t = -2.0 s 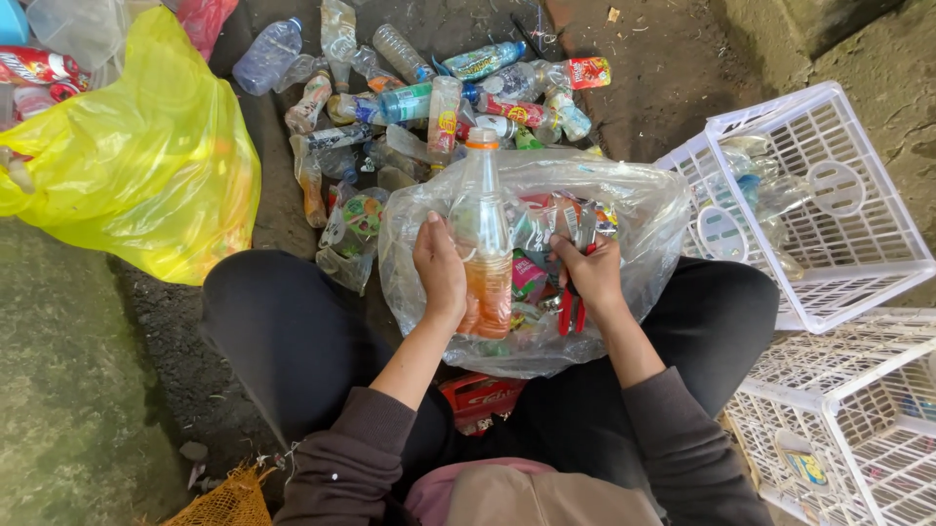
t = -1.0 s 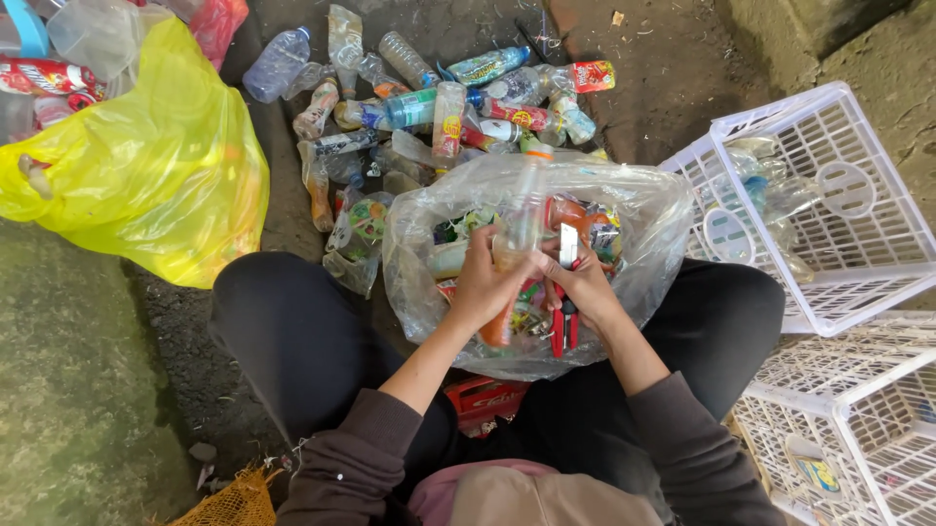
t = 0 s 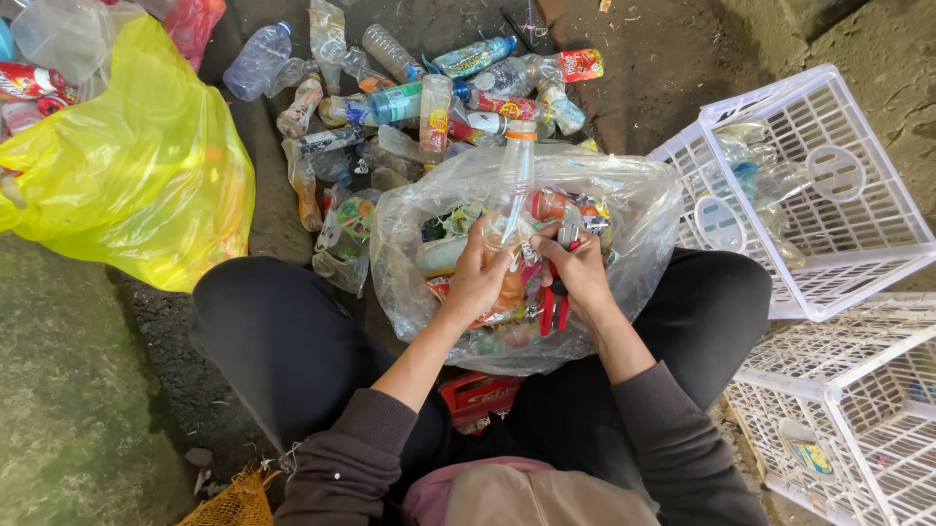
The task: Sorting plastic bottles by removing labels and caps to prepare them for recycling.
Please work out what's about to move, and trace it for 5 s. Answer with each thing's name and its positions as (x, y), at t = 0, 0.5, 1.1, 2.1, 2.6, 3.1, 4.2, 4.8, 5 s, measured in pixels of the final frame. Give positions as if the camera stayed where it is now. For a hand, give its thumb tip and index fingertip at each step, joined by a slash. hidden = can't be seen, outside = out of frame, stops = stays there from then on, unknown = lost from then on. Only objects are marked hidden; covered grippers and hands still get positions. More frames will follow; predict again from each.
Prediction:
clear bottle with orange neck ring: (509, 219) (529, 227) (487, 210) (490, 214) (489, 216) (479, 210) (467, 218) (469, 210) (459, 209)
orange bottle label: (503, 278) (516, 283) (489, 270) (487, 267) (500, 275) (484, 271) (476, 279) (471, 275) (465, 274)
red-handled cutter: (559, 278) (574, 278) hidden (551, 258) (542, 275) (540, 277) hidden (519, 349) (528, 366)
left hand: (510, 256)/(499, 213) (511, 256)/(516, 224) (495, 253)/(468, 216) (491, 236)/(483, 211) (499, 221)/(477, 217) (498, 255)/(479, 208) (456, 225)/(463, 214) (467, 209)/(453, 179) (457, 208)/(444, 179)
right hand: (536, 242)/(536, 240) (550, 241)/(552, 240) (517, 260)/(523, 256) (522, 237)/(523, 233) (536, 233)/(533, 249) (525, 236)/(525, 260) (498, 257)/(509, 235) (483, 269)/(495, 275) (481, 280)/(489, 277)

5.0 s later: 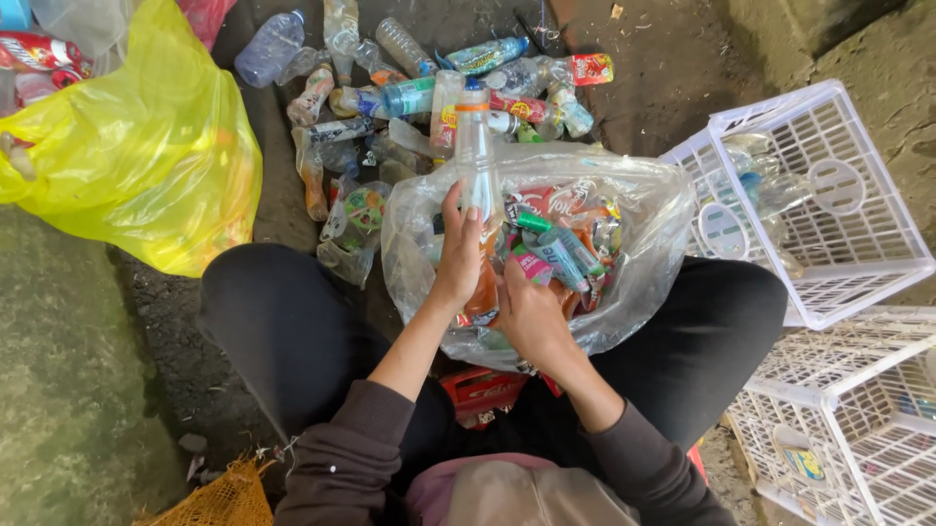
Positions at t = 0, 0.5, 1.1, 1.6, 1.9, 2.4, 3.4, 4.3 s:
clear bottle with orange neck ring: (477, 205) (473, 206) (475, 209) (482, 207) (522, 191) (517, 166) (522, 184) (510, 177)
orange bottle label: (481, 270) (482, 272) (482, 270) (489, 266) (511, 247) (497, 223) (503, 234) (501, 225)
red-handled cutter: (541, 365) (543, 366) (535, 366) (565, 342) (581, 328) (606, 307) hidden (572, 310)
left hand: (476, 203)/(462, 174) (471, 200)/(461, 175) (475, 206)/(464, 178) (463, 203)/(476, 191) (528, 272)/(512, 224) (494, 241)/(487, 225) (503, 242)/(494, 221) (505, 241)/(494, 218)
right hand: (496, 278)/(503, 275) (493, 278)/(500, 278) (494, 277)/(499, 280) (508, 271)/(516, 261) (531, 258)/(536, 258) (541, 259)/(547, 259) (527, 244)/(547, 222) (512, 255)/(523, 209)

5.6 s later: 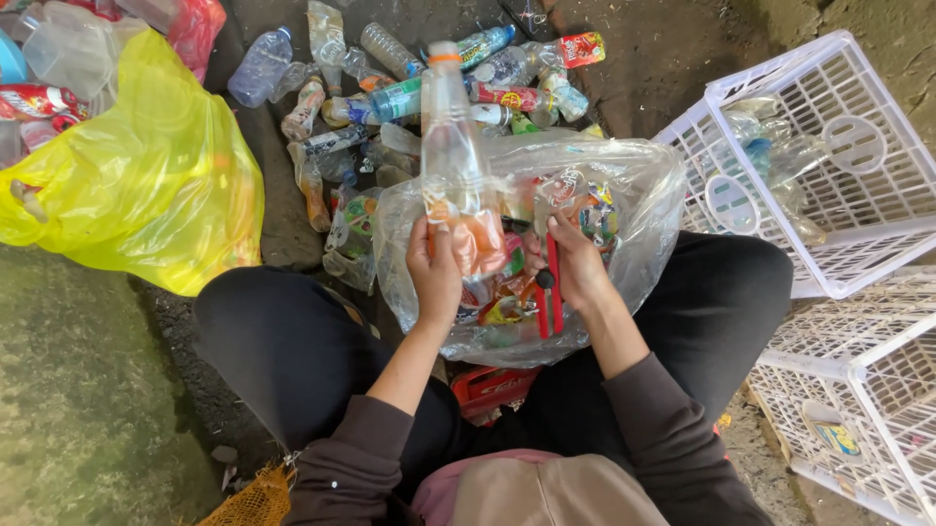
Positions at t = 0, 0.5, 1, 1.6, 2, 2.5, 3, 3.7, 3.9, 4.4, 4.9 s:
clear bottle with orange neck ring: (458, 168) (456, 176) (462, 171) (452, 168) (488, 181) (428, 134) (480, 164) (470, 169) (478, 179) (475, 169) (467, 165)
orange bottle label: (468, 234) (483, 234) (500, 219) (504, 212) (485, 236) (449, 216) (475, 222) (465, 224) (477, 225) (497, 207) (510, 215)
red-handled cutter: (548, 285) (529, 304) (552, 295) (555, 289) (590, 298) (618, 298) (602, 278) (626, 305) (591, 304) (569, 297) (550, 292)
left hand: (445, 229)/(451, 213) (521, 253)/(458, 199) (497, 265)/(482, 207) (481, 246)/(473, 216) (484, 257)/(474, 254) (452, 223)/(442, 225) (477, 245)/(464, 234) (474, 244)/(458, 230) (483, 247)/(468, 232) (481, 241)/(469, 224) (478, 229)/(480, 216)
right hand: (549, 217)/(536, 211) (516, 247)/(499, 227) (536, 235)/(521, 232) (538, 231)/(526, 225) (506, 258)/(517, 259) (541, 265)/(540, 263) (518, 247)/(529, 249) (534, 257)/(531, 234) (512, 262)/(504, 225) (555, 228)/(540, 194) (547, 227)/(541, 201)

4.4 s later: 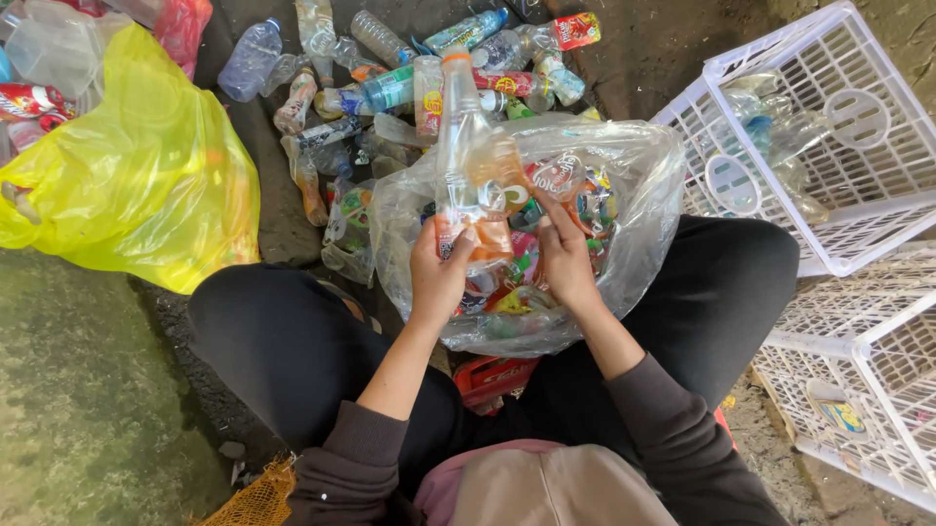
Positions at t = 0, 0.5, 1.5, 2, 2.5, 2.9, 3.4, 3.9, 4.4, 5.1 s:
clear bottle with orange neck ring: (465, 164) (457, 160) (450, 179) (466, 169) (453, 156) (426, 146) (403, 147) (403, 125) (406, 120) (408, 135)
orange bottle label: (488, 202) (504, 209) (519, 177) (520, 211) (595, 171) (570, 180) (493, 236) (498, 242) (492, 230) (486, 228)
red-handled cutter: (565, 291) (547, 285) (556, 269) (562, 259) (643, 256) (652, 250) (618, 298) (587, 343) (589, 335) (556, 323)
left hand: (474, 236)/(461, 220) (471, 224)/(473, 212) (455, 224)/(485, 221) (457, 168)/(458, 191) (484, 168)/(477, 188) (478, 174)/(446, 179) (456, 207)/(419, 156) (453, 199)/(413, 149) (454, 194)/(412, 145) (471, 196)/(423, 155)
right hand: (548, 220)/(532, 187) (540, 220)/(534, 194) (580, 206)/(571, 177) (571, 256)/(544, 241) (664, 213)/(654, 175) (656, 197)/(649, 168) (549, 253)/(556, 256) (495, 301)/(494, 297) (500, 285)/(500, 284) (482, 267)/(468, 236)

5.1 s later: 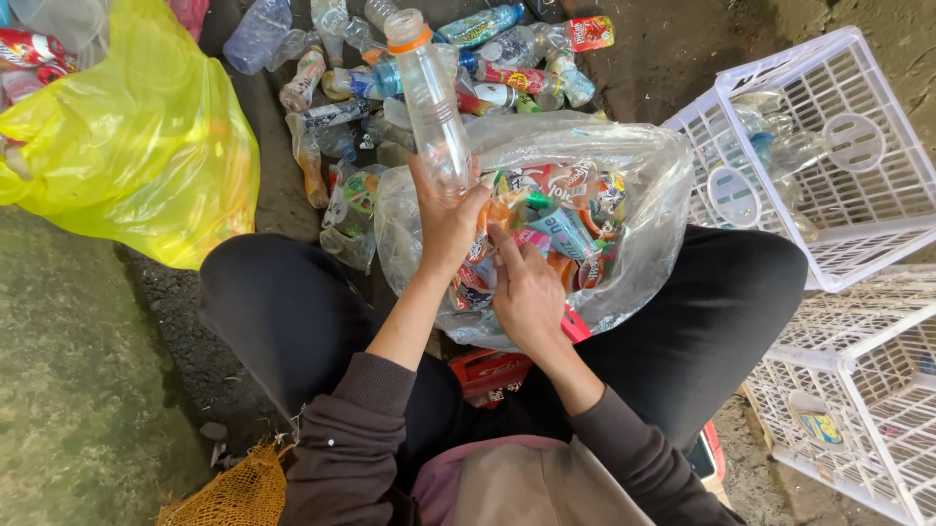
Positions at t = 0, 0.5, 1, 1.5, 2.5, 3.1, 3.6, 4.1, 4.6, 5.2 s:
clear bottle with orange neck ring: (436, 120) (441, 144) (395, 137) (456, 180) (824, 196) (774, 195) stops
orange bottle label: (494, 222) (526, 202) (502, 238) (481, 231) (437, 216) stops
red-handled cutter: (570, 321) (574, 304) (578, 286) (582, 266) outside (695, 182) (602, 225) (554, 257) (597, 312) (565, 252)
clear plastic bag of labels: (532, 229) (532, 229) (532, 229) (532, 229) (492, 234) (525, 225) (521, 231) (497, 260) (502, 247) (502, 244)
left hand: (493, 187)/(449, 142) (478, 192)/(458, 147) (444, 162)/(412, 136) (433, 190)/(479, 157) (536, 273)/(521, 251) (431, 221)/(401, 210) (510, 257)/(502, 230) (498, 273)/(490, 258) (487, 267)/(485, 256) (477, 270)/(482, 257)
right hand: (499, 260)/(487, 228) (572, 224)/(562, 199) (562, 239)/(567, 230) (549, 270)/(548, 264) (821, 190)/(852, 187) (685, 198)/(681, 183) (549, 222)/(532, 210) (517, 255)/(501, 245) (518, 266)/(504, 262) (528, 262)/(516, 262)

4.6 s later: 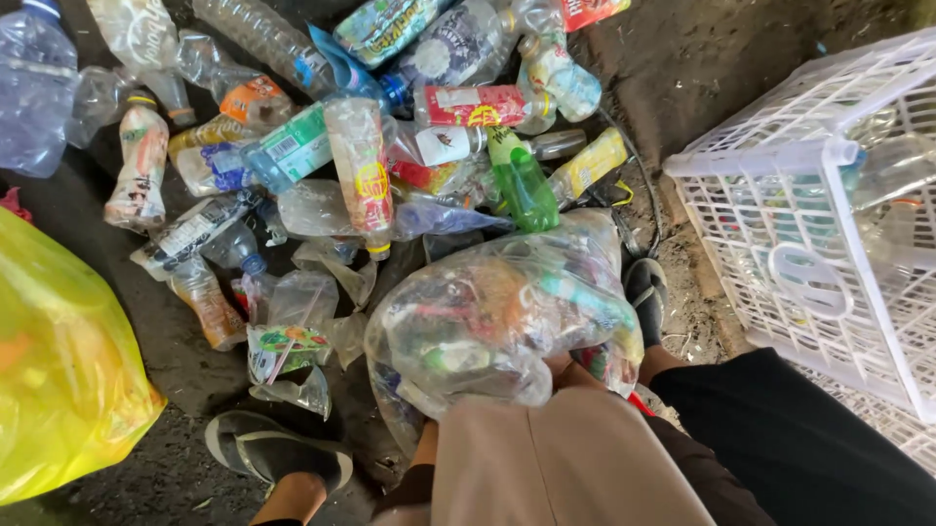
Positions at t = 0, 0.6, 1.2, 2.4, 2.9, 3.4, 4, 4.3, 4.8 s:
red-handled cutter: (632, 397) (582, 306) (772, 424) hidden hidden hidden outside outside outside
clear plastic bag of labels: (500, 329) (501, 338) (514, 432) hidden hidden outside stops
bottle with yellow ring and red-white label: (361, 172) (361, 172) (361, 172) (351, 131) (319, 92) (358, 138) (557, 477) (420, 499) (453, 525)
left hand: (485, 364)/(480, 339) (474, 382)/(477, 356) (409, 474)/(381, 489) (373, 179)/(337, 171) (335, 149)/(287, 129) (280, 349)/(115, 230) outside outside outside
right hand: (523, 329)/(503, 323) (535, 325)/(519, 322) (663, 384)/(659, 354) unknown

